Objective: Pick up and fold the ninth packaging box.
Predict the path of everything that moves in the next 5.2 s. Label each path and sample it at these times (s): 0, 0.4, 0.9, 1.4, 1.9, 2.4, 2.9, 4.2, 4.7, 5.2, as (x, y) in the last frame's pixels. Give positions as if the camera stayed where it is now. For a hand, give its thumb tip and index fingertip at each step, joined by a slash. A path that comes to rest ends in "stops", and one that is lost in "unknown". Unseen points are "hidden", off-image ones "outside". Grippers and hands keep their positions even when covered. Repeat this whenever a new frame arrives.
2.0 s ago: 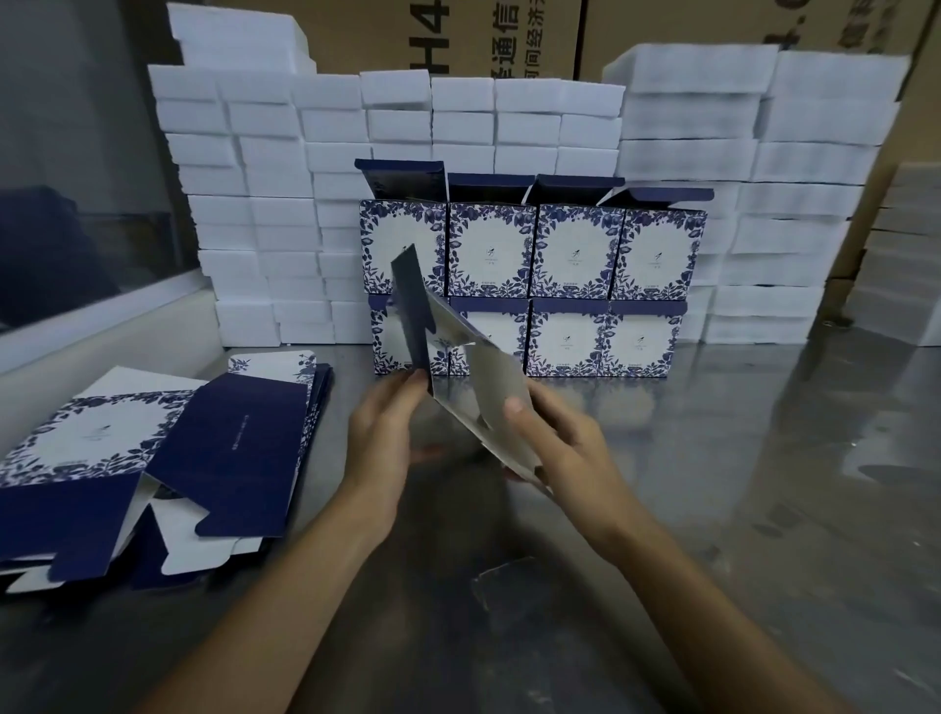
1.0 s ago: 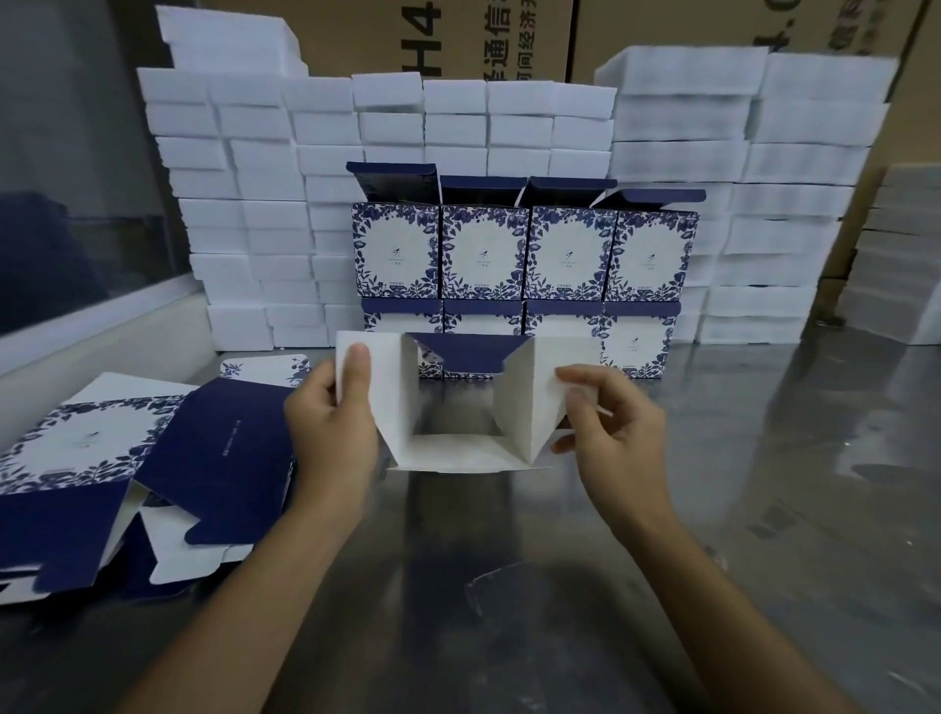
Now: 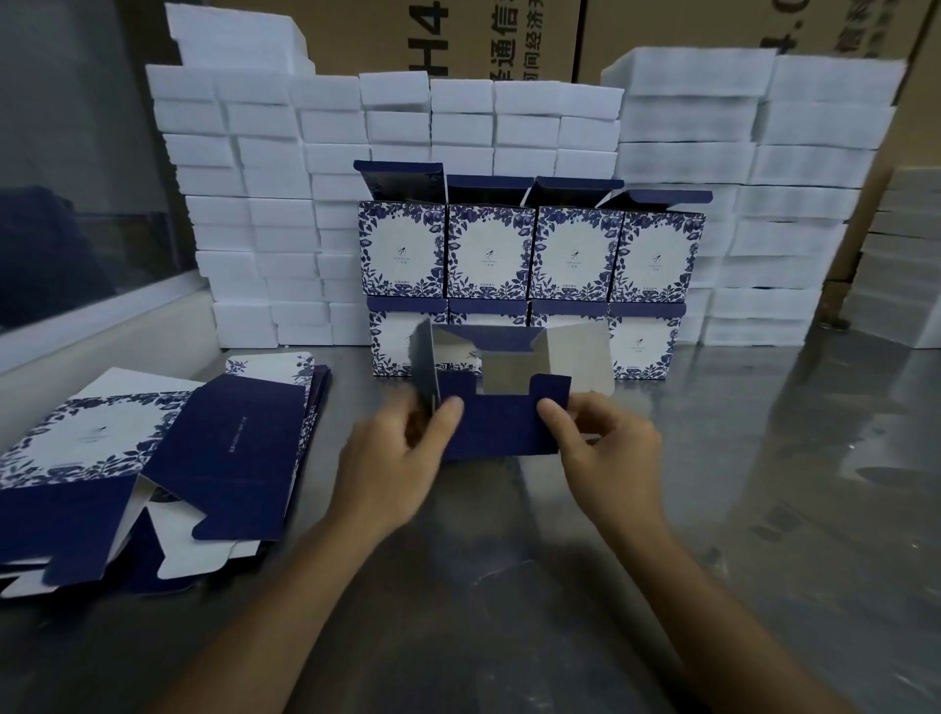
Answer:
navy and white floral packaging box: (500, 393) (500, 394) (493, 372) (497, 381) (492, 385) (493, 392) (492, 389) (482, 423) stops
left hand: (453, 395)/(433, 434) (456, 412)/(444, 464) (460, 420)/(475, 452) (465, 427)/(486, 453) (461, 426)/(465, 450) (453, 440)/(437, 470) (458, 415)/(433, 372) (467, 390)/(462, 393) (459, 389)/(455, 389) (457, 387)/(452, 387)
right hand: (545, 399)/(545, 416) (547, 411)/(569, 420) (482, 437)/(491, 487) (522, 415)/(517, 466) (555, 408)/(546, 453) (565, 411)/(570, 452) (567, 407)/(558, 376) (533, 417)/(541, 435) (522, 457)/(543, 479) (533, 485)/(543, 479)

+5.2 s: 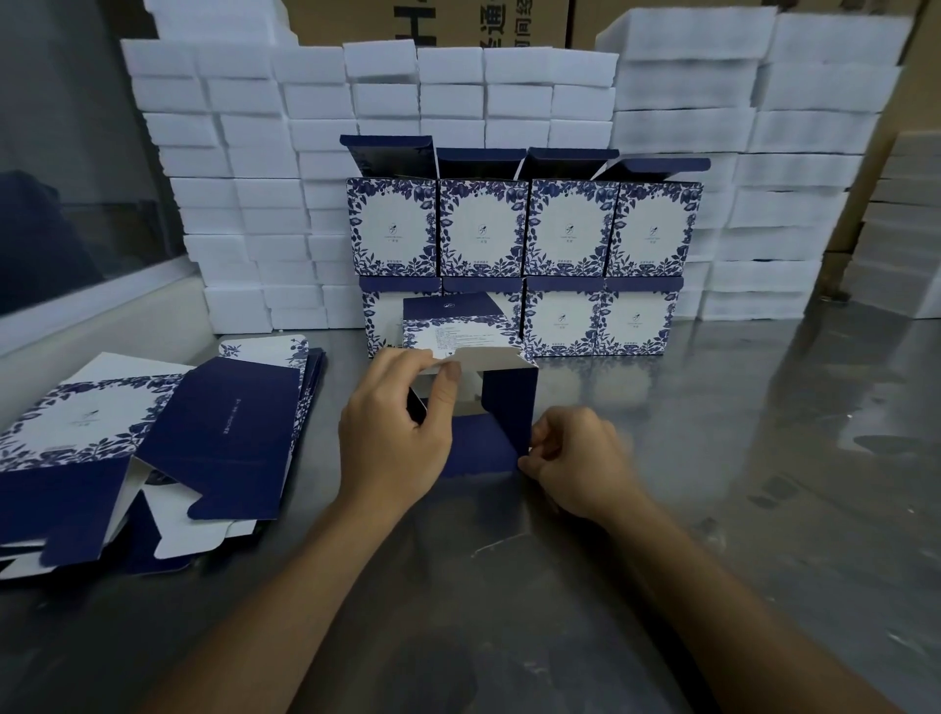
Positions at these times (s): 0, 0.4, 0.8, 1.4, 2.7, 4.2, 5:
navy and white floral packaging box: (470, 395) (491, 397) (499, 400) (490, 401) (498, 399) (480, 396) (487, 398)
left hand: (448, 362)/(445, 363) (477, 378)/(474, 372) (465, 397)/(449, 355) (441, 389)/(421, 432) (471, 423)/(442, 430) (456, 378)/(457, 372) (445, 377)/(453, 371)
right hand: (530, 460)/(539, 453) (532, 377)/(531, 345) (548, 361)/(542, 382) (540, 365)/(532, 383) (580, 346)/(533, 360) (489, 384)/(481, 378) (526, 379)/(528, 370)

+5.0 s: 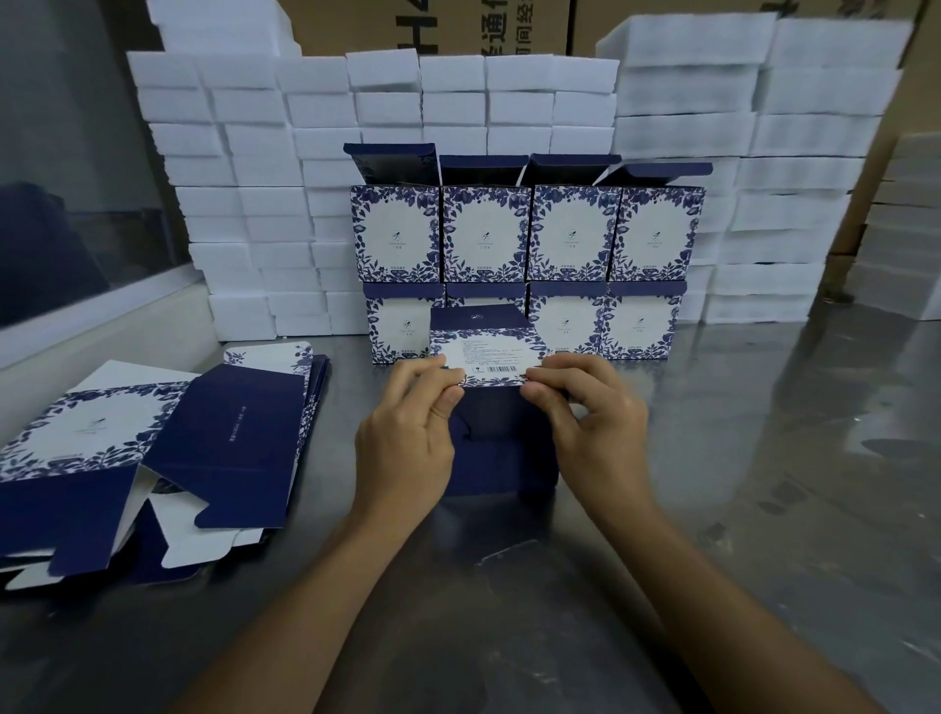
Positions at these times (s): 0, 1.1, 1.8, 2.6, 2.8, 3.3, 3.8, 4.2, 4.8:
navy and white floral packaging box: (493, 405) (493, 409) (494, 373) (509, 414) (485, 401) (474, 386) (476, 381) (486, 380) (497, 388)
left hand: (451, 384)/(459, 378) (470, 429)/(452, 385) (441, 387)/(436, 387) (490, 441)/(451, 416) (504, 445)/(431, 387) (504, 451)/(414, 318) (492, 447)/(438, 355) (488, 456)/(458, 376) (501, 464)/(455, 373)
right hand: (532, 385)/(533, 377) (508, 422)/(547, 367) (540, 416)/(553, 366) (589, 358)/(533, 380) (556, 366)/(552, 380) (542, 358)/(508, 430) (500, 400)/(513, 447) (546, 386)/(549, 442) (589, 388)/(593, 431)

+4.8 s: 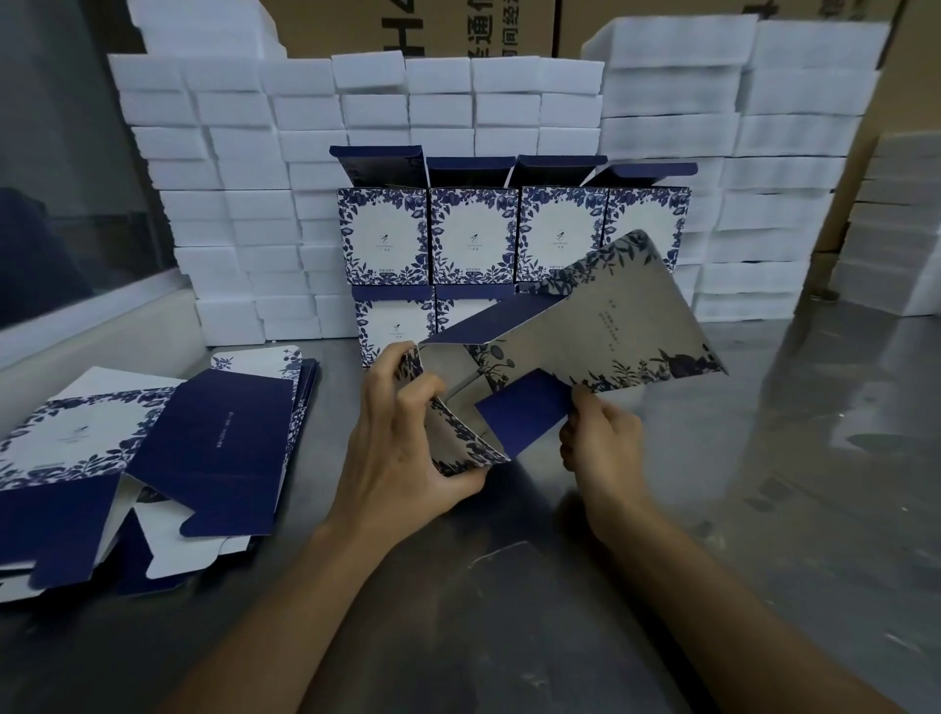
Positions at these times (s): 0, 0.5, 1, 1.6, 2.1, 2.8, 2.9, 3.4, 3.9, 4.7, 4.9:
navy and white floral packaging box: (485, 390) (478, 397) (481, 396) (490, 379) (509, 375) (485, 387) (481, 386) (472, 390) (482, 396) (464, 385) (460, 386)
left hand: (491, 466)/(443, 376) (497, 429)/(409, 331) (407, 357)/(423, 376) (439, 389)/(427, 440) (467, 412)/(470, 451) (408, 399)/(402, 441) (398, 408)/(392, 441) (365, 382)/(400, 387) (393, 365)/(401, 370) (375, 345)/(425, 361) (394, 358)/(427, 371)
right hand: (578, 388)/(582, 431) (545, 371)/(524, 394) (541, 364)/(527, 366) (552, 345)/(551, 351) (497, 395)/(594, 340) (487, 406)/(567, 335) (485, 409)/(562, 335) (527, 363)/(558, 343) (560, 363)/(522, 394) (535, 370)/(539, 390) (525, 373)/(514, 376)

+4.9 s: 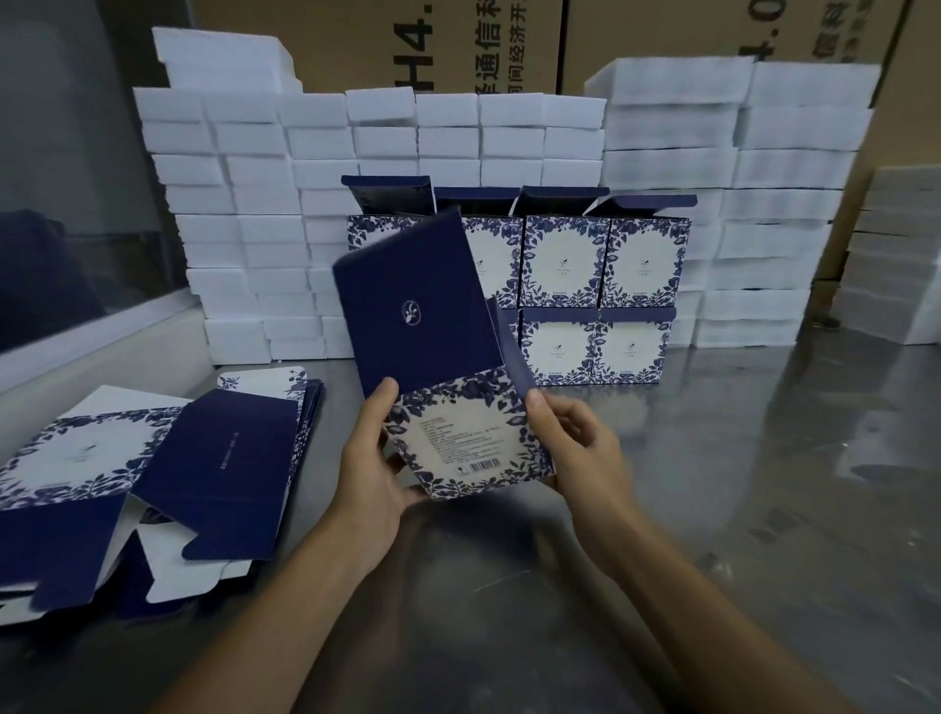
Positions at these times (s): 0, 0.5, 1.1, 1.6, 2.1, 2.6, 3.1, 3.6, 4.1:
navy and white floral packaging box: (463, 412) (467, 406) (485, 384) (487, 377) (488, 382) (486, 385) (480, 394) (438, 388) (447, 409)
left hand: (399, 383)/(431, 396) (406, 391)/(460, 410) (474, 416)/(464, 406) (482, 426)/(464, 415) (476, 435)/(466, 421) (463, 441)/(462, 425) (403, 409)/(388, 389) (410, 371)/(384, 372) (437, 399)/(393, 355)
right hand: (528, 401)/(517, 402) (545, 393)/(535, 387) (505, 416)/(543, 372) (483, 435)/(562, 376) (533, 404)/(541, 385) (573, 377)/(543, 394) (520, 436)/(539, 407) (469, 471)/(492, 461) (546, 409)/(536, 413)

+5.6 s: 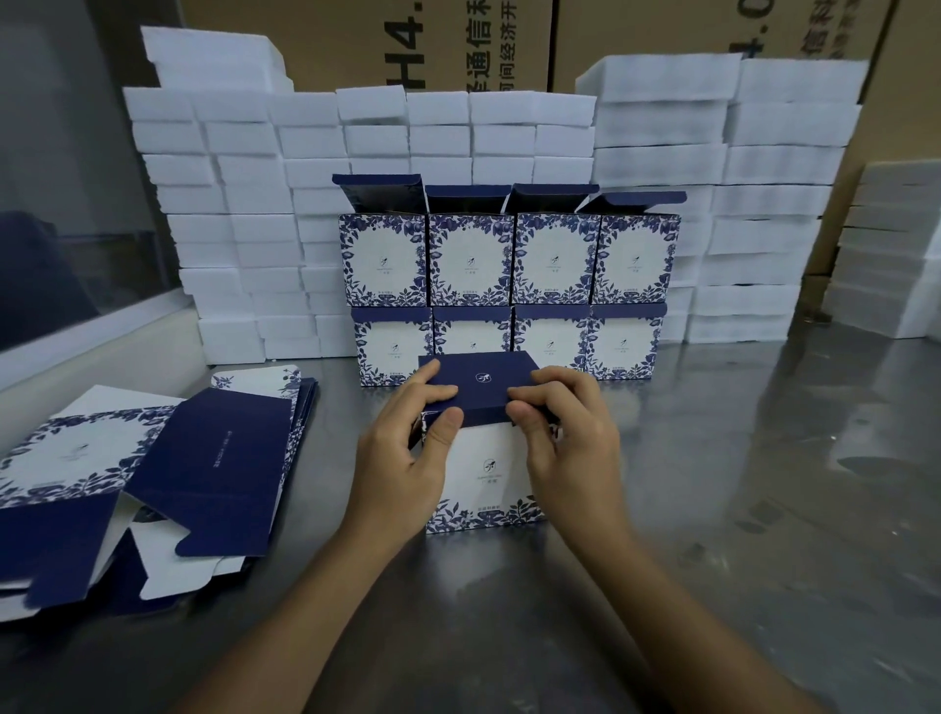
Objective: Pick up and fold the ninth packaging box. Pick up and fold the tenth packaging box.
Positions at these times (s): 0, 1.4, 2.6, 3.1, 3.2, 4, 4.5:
navy and white floral packaging box: (482, 442) (625, 380) (652, 360) stops
navy and white floral packaging box: (144, 473) (156, 482) (167, 480) (162, 453) (203, 430) (452, 404) hidden
left hand: (457, 406)/(462, 388) (308, 469)/(258, 437) (258, 445)/(239, 456) (274, 453)/(289, 422) (314, 449)/(329, 396) (379, 414)/(339, 383) unknown
right hand: (521, 403)/(516, 404) (573, 399)/(654, 335) (575, 426)/(579, 433) (536, 444)/(543, 456) (502, 448)/(517, 463) (555, 402)/(530, 409) unknown

